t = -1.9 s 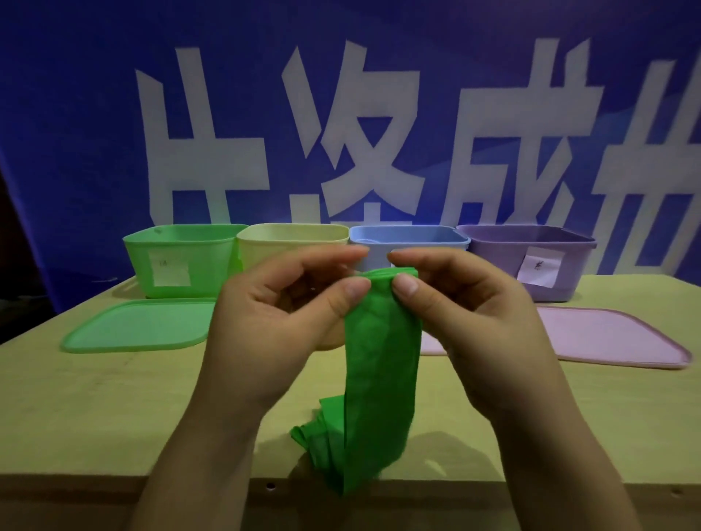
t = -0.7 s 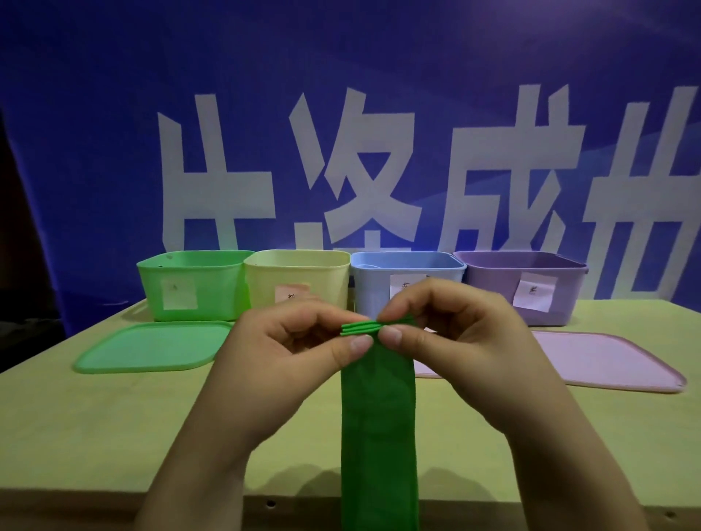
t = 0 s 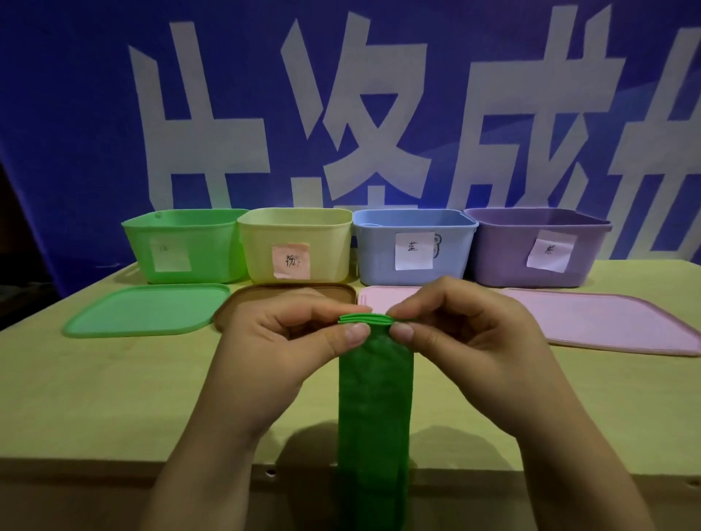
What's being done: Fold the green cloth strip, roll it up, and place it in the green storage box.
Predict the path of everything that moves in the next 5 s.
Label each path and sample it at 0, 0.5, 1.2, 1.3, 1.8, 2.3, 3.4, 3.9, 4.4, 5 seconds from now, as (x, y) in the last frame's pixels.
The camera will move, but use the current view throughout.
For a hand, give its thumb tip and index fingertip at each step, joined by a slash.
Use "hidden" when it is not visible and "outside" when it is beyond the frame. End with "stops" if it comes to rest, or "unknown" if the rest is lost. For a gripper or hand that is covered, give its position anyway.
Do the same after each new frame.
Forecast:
green cloth strip: (375, 416) (381, 413) (365, 412) (369, 412) (363, 412) (362, 411) (390, 397) (370, 396) (377, 407) (377, 404)
left hand: (367, 336)/(377, 303) (387, 342)/(398, 319) (351, 330)/(381, 332) (370, 324)/(383, 334) (365, 324)/(387, 325) (373, 330)/(392, 321) (398, 332)/(412, 330) (361, 307)/(371, 330) (395, 307)/(404, 324) (375, 326)/(403, 310)
right hand: (392, 333)/(388, 322) (399, 325)/(381, 303) (395, 331)/(372, 327) (393, 330)/(372, 326) (418, 326)/(389, 289) (383, 341)/(367, 319) (401, 295)/(400, 292) (383, 317)/(376, 304) (396, 326)/(381, 318) (388, 312)/(364, 290)

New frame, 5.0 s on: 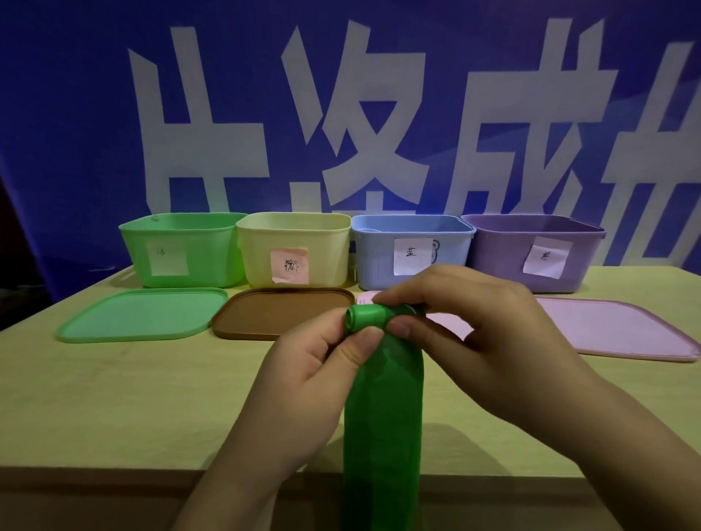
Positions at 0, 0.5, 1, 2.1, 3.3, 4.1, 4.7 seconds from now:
green cloth strip: (383, 411) (393, 401) (386, 391) (393, 401) (375, 385) (374, 370) (384, 404)
left hand: (382, 332)/(409, 316) (366, 358)/(389, 326) (402, 321)/(376, 307) (416, 308)/(417, 308) (367, 304)/(396, 286) (374, 309)/(395, 293) (388, 329)/(405, 320)
right hand: (394, 319)/(369, 296) (406, 300)/(372, 276) (400, 283)/(380, 268) (406, 301)/(392, 287) (393, 264)/(375, 236) (415, 254)/(394, 228) (397, 300)/(383, 287)

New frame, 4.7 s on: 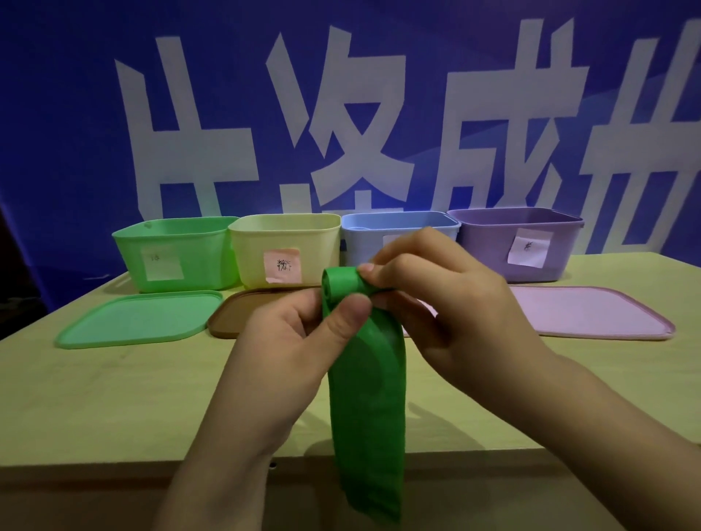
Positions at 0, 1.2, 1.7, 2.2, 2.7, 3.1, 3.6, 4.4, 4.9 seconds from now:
green cloth strip: (367, 381) (369, 366) (373, 388) (362, 398) (356, 382) (356, 392) (358, 386) (371, 391) (363, 390)
left hand: (366, 311)/(384, 305) (359, 323)/(381, 295) (375, 333)/(388, 317) (366, 323)/(381, 315) (369, 335)/(381, 327) (376, 329)/(378, 345) (373, 335)/(380, 335) (390, 348)/(387, 336) (361, 338)/(377, 307)
right hand: (376, 287)/(365, 277) (374, 287)/(349, 251) (389, 290)/(377, 251) (372, 323)/(356, 298) (372, 336)/(359, 285) (370, 337)/(359, 301) (381, 309)/(367, 286) (387, 335)/(367, 297) (381, 322)/(355, 288)

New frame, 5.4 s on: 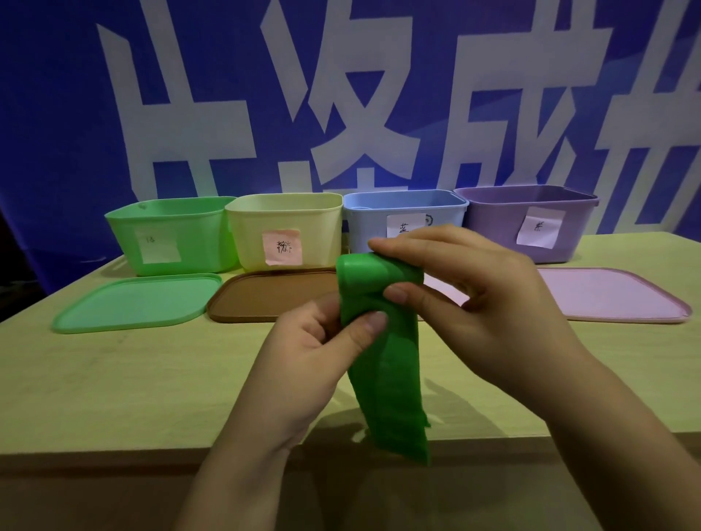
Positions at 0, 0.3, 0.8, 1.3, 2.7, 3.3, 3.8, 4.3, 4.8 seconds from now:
green cloth strip: (387, 350) (371, 372) (355, 377) (375, 305) (374, 361) (389, 319) (412, 339) (412, 334) (397, 329)
left hand: (382, 324)/(402, 300) (385, 329)/(400, 304) (387, 308)/(381, 290) (377, 315)/(393, 276) (380, 318)/(389, 292) (371, 320)/(372, 297) (391, 359)/(389, 340) (393, 331)/(397, 319) (399, 329)/(395, 307)
right hand: (396, 280)/(371, 226) (395, 282)/(379, 233) (380, 304)/(351, 248) (380, 285)/(356, 234) (393, 315)/(374, 247) (415, 277)/(404, 237) (432, 279)/(397, 247) (422, 279)/(402, 238) (406, 293)/(396, 243)

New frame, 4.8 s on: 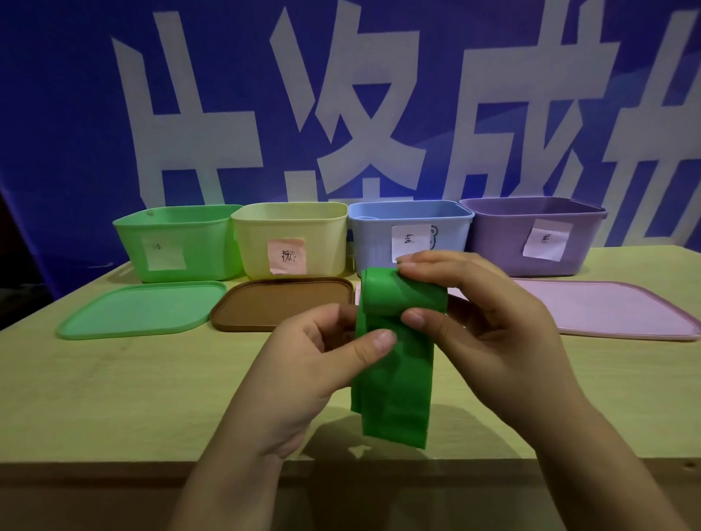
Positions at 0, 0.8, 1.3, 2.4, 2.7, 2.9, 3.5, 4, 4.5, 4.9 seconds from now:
green cloth strip: (400, 346) (394, 362) (406, 322) (398, 329) (403, 319) (399, 321) (394, 334) (379, 326) (411, 351) (408, 342)
left hand: (403, 346)/(398, 322) (419, 335)/(406, 302) (406, 342)/(422, 323) (411, 347)/(406, 323) (416, 337)/(411, 321) (396, 337)/(406, 321) (402, 336)/(402, 322) (387, 324)/(396, 307) (431, 381)/(430, 308) (441, 338)/(436, 307)
right hand: (410, 310)/(400, 258) (416, 315)/(401, 257) (425, 301)/(416, 255) (428, 307)/(406, 281) (430, 300)/(421, 262) (406, 304)/(403, 259) (400, 321)/(397, 284) (383, 338)/(372, 302) (428, 304)/(414, 338) (434, 309)/(417, 330)

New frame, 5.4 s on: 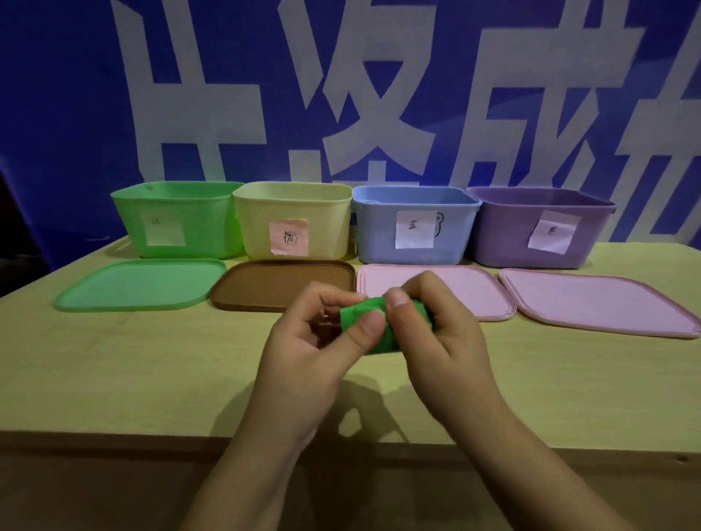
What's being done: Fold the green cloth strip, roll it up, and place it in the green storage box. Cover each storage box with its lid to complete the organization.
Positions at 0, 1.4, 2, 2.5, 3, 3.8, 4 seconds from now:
green cloth strip: (383, 324) (164, 158) (202, 236) (204, 236) (172, 197) stops
green plastic lid: (142, 285) (142, 285) (142, 285) (142, 285) (142, 285) (90, 245) (96, 229)
left hand: (400, 327)/(377, 308) (117, 107)/(148, 135) (183, 185)/(195, 218) (179, 178)/(188, 210) (69, 227)/(75, 231) (24, 264)/(23, 241) (22, 210)/(18, 206)
right hand: (388, 296)/(391, 323) (146, 159)/(161, 147) (187, 228)/(203, 222) (199, 222)/(212, 218) (120, 274)/(139, 269) (121, 222)/(106, 190) (126, 201)/(146, 162)

